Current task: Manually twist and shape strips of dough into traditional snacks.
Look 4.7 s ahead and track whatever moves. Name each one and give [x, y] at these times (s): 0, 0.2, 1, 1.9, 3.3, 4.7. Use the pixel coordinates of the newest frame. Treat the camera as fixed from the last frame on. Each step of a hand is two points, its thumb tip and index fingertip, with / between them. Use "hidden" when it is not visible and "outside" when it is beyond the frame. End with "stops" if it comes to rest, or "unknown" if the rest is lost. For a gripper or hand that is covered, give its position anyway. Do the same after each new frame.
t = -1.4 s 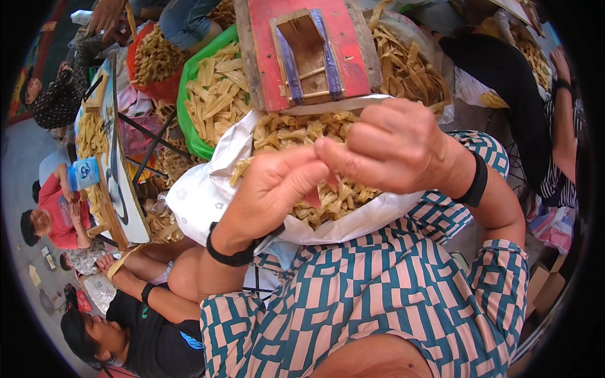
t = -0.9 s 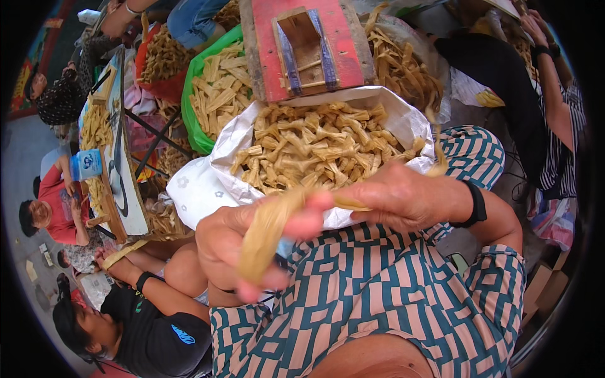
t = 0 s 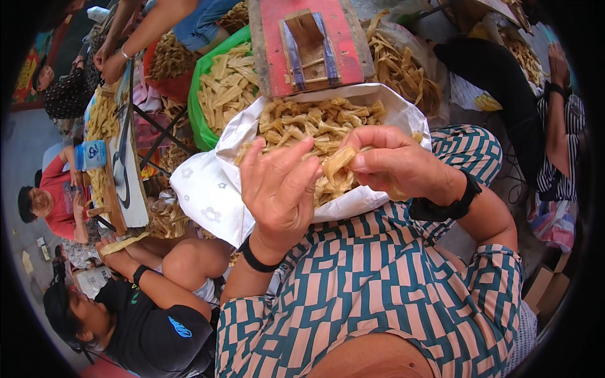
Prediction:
long pale yellow dough strip: [340, 160] [339, 164] [325, 155] [330, 77] [307, 119] [328, 138]
left hand: [318, 175]/[318, 160] [333, 190]/[332, 180] [280, 152]/[285, 150] [300, 86]/[300, 77] [324, 197]/[313, 177] [308, 142]/[310, 141]
right hand: [354, 162]/[347, 164] [349, 161]/[341, 148] [361, 161]/[365, 155] [362, 80]/[366, 75] [347, 144]/[331, 148] [346, 139]/[330, 112]

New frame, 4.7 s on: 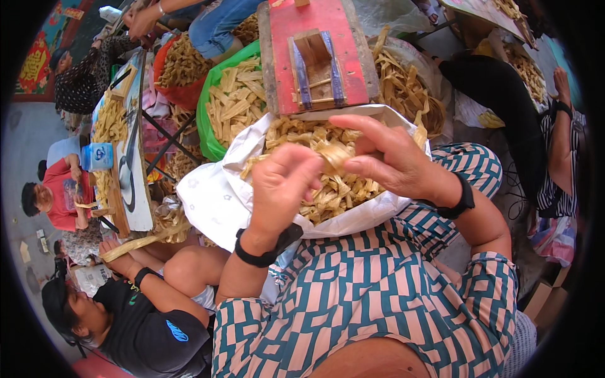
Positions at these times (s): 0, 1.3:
long pale yellow dough strip: [334, 156] [315, 58]
left hand: [315, 159]/[317, 159] [297, 62]/[298, 62]
right hand: [351, 158]/[337, 131] [344, 56]/[345, 53]

